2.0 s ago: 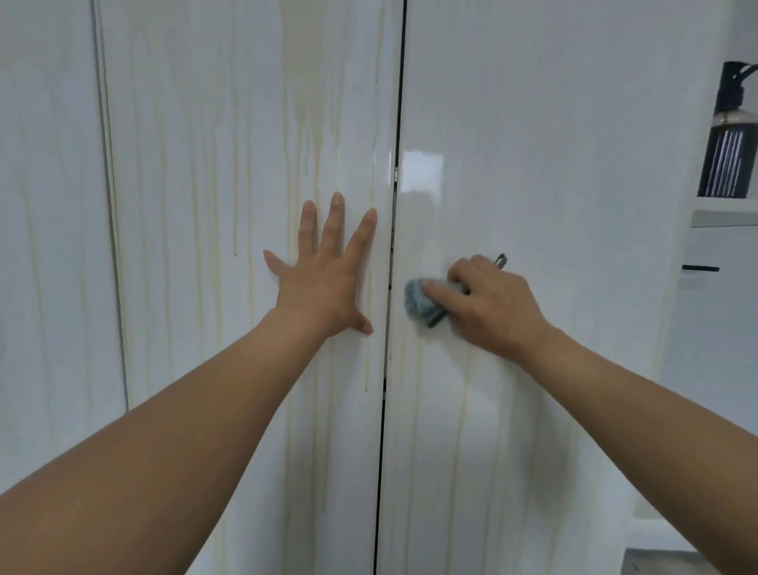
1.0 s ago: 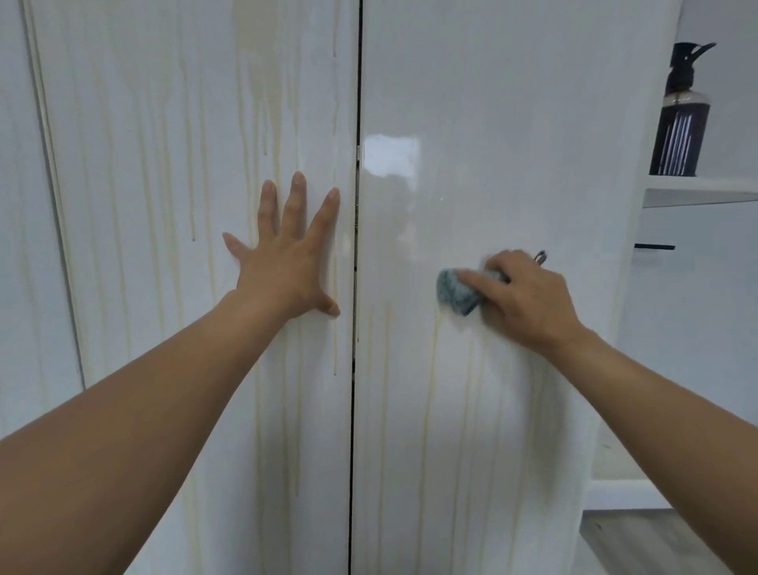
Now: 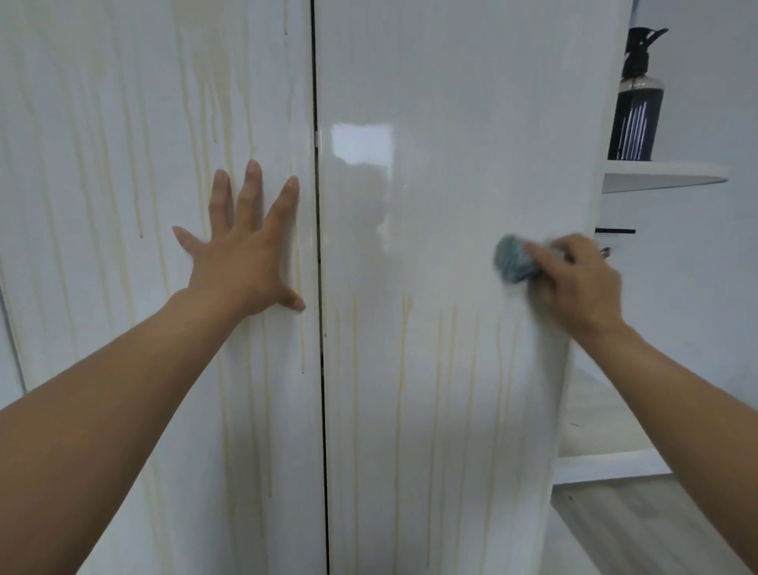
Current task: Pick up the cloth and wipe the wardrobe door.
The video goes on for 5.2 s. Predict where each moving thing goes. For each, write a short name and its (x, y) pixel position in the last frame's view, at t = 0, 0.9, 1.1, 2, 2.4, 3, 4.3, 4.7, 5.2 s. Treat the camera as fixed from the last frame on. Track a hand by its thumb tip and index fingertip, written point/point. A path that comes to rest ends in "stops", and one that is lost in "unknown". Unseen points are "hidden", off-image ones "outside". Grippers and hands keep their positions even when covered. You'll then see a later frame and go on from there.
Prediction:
blue-green cloth: (518, 258) (563, 300) (564, 306) (558, 324) (533, 326) (462, 340) (419, 311) (398, 296) (362, 259)
left hand: (311, 310)/(289, 173) (308, 324)/(278, 201) (298, 408)/(272, 292) (288, 418)/(268, 300) stops
right hand: (549, 266)/(535, 238) (589, 327)/(581, 297) (588, 332)/(575, 311) (563, 344)/(566, 329) (540, 344)/(540, 329) (482, 361)/(474, 340) (445, 325)/(434, 300) (427, 311)/(412, 281) (390, 272)/(371, 247)

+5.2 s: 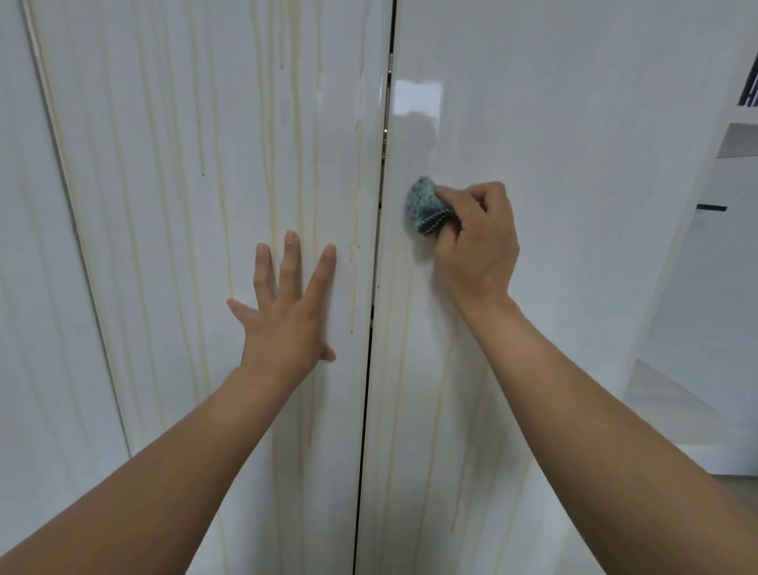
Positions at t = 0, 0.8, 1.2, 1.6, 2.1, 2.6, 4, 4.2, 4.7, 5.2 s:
blue-green cloth: (428, 206) (401, 267) (381, 337) (392, 357) (450, 322) (524, 301) (573, 367) (572, 378) (549, 425) (508, 432)
left hand: (335, 360)/(321, 242) (334, 359)/(321, 242) (335, 356)/(320, 242) (336, 359)/(321, 243) (334, 359)/(322, 245) (336, 360)/(325, 248) (340, 441)/(335, 334) (340, 441)/(334, 335) (339, 441)/(335, 335) (340, 474)/(322, 386)
right hand: (457, 223)/(438, 194) (428, 269)/(412, 249) (405, 316)/(387, 314) (405, 336)/(396, 335) (474, 320)/(454, 307) (544, 312)/(533, 290) (601, 376)/(591, 354) (593, 400)/(582, 379) (574, 441)/(563, 419) (528, 459)/(519, 427)

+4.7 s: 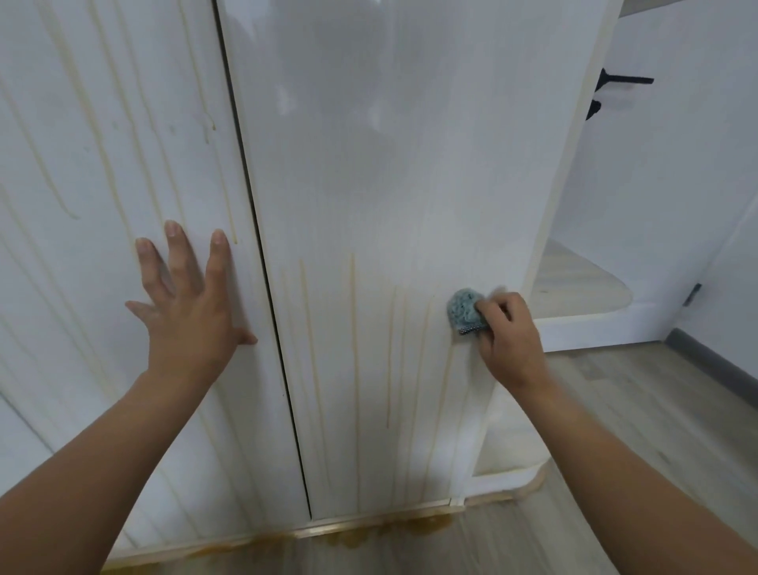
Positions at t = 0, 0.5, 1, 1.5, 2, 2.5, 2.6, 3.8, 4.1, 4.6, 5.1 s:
blue-green cloth: (468, 312) (430, 325) (418, 301) (375, 305) (347, 299) (327, 281) (345, 212) (297, 350) (295, 336) (302, 366) (362, 303)
left hand: (252, 357)/(222, 243) (262, 389)/(219, 302) (272, 389)/(230, 307) (274, 390)/(225, 305) (273, 394)/(228, 308) (273, 391)/(223, 307) (273, 390)/(225, 308) (263, 412)/(225, 339) (264, 413)/(227, 340) (264, 424)/(231, 352) (267, 426)/(237, 355)
right hand: (490, 323)/(480, 304) (449, 346)/(440, 318) (414, 321)/(429, 292) (369, 321)/(386, 289) (362, 307)/(354, 278) (344, 287)/(336, 257) (356, 228)/(355, 195) (315, 355)/(305, 342) (312, 341)/(302, 327) (316, 369)/(311, 360) (383, 314)/(367, 297)

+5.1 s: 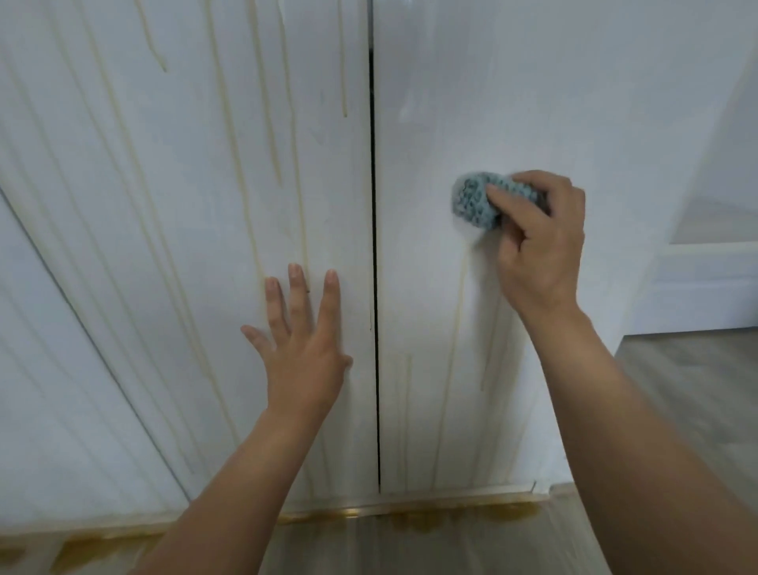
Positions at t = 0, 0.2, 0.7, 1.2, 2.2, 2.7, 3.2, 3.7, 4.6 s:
blue-green cloth: (483, 199) (455, 260) (448, 337) (453, 355) (508, 329) (500, 359) (580, 258) (562, 318) (633, 218)
left hand: (347, 367)/(322, 274) (347, 368)/(320, 275) (346, 365)/(322, 273) (362, 378)/(322, 274) (359, 375)/(322, 272) stops
right hand: (511, 211)/(490, 191) (478, 268)/(462, 251) (459, 330)/(454, 320) (465, 341)/(457, 338) (519, 329)/(516, 321) (509, 351)/(508, 349) (605, 278)/(590, 259) (582, 322)/(569, 317) (665, 225)/(647, 207)

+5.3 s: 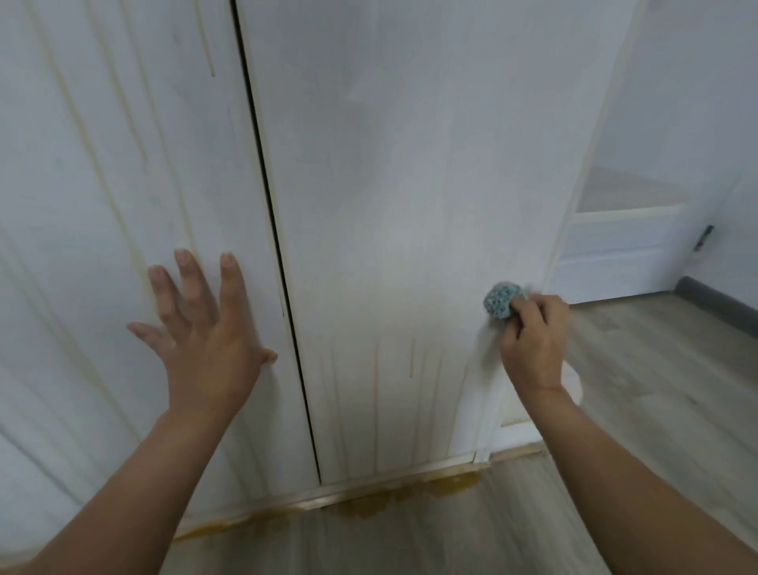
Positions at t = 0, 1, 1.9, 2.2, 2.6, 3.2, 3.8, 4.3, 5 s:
blue-green cloth: (506, 300) (505, 340) (471, 317) (404, 345) (397, 330) (362, 369) (318, 368) (322, 385) (354, 357)
left hand: (274, 372)/(229, 259) (274, 367)/(224, 259) (239, 400)/(231, 299) (259, 407)/(234, 302) (257, 402)/(231, 303) (259, 400)/(230, 300) (259, 399)/(232, 302) (259, 399)/(233, 301) (275, 414)/(239, 319)
right hand: (526, 315)/(516, 303) (501, 349)/(508, 334) (474, 332)/(482, 319) (413, 353)/(410, 344) (408, 337)/(404, 327) (370, 365)/(370, 357) (327, 365)/(327, 356) (328, 382)/(326, 374) (359, 355)/(356, 350)

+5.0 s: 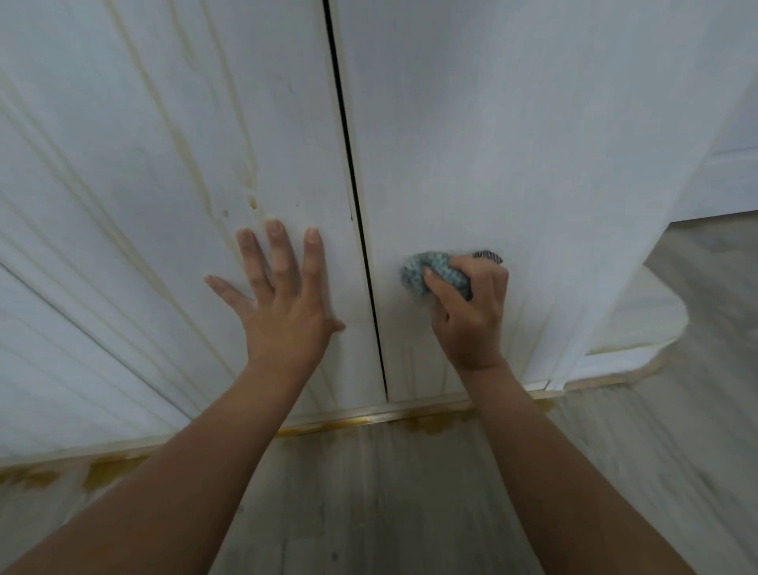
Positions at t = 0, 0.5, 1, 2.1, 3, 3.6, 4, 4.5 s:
blue-green cloth: (431, 273) (447, 308) (490, 263) (549, 283) (612, 272) (590, 314) (579, 356) (524, 378)
left hand: (345, 333)/(301, 227) (344, 332)/(302, 227) (348, 330)/(302, 227) (371, 331)/(306, 233) (372, 326)/(307, 237) stops
right hand: (437, 270)/(434, 264) (456, 305)/(447, 300) (505, 267)/(496, 261) (574, 289)/(558, 287) (632, 291)/(627, 276) (601, 334)/(602, 322) (577, 367)/(587, 361) (526, 390)/(527, 378)

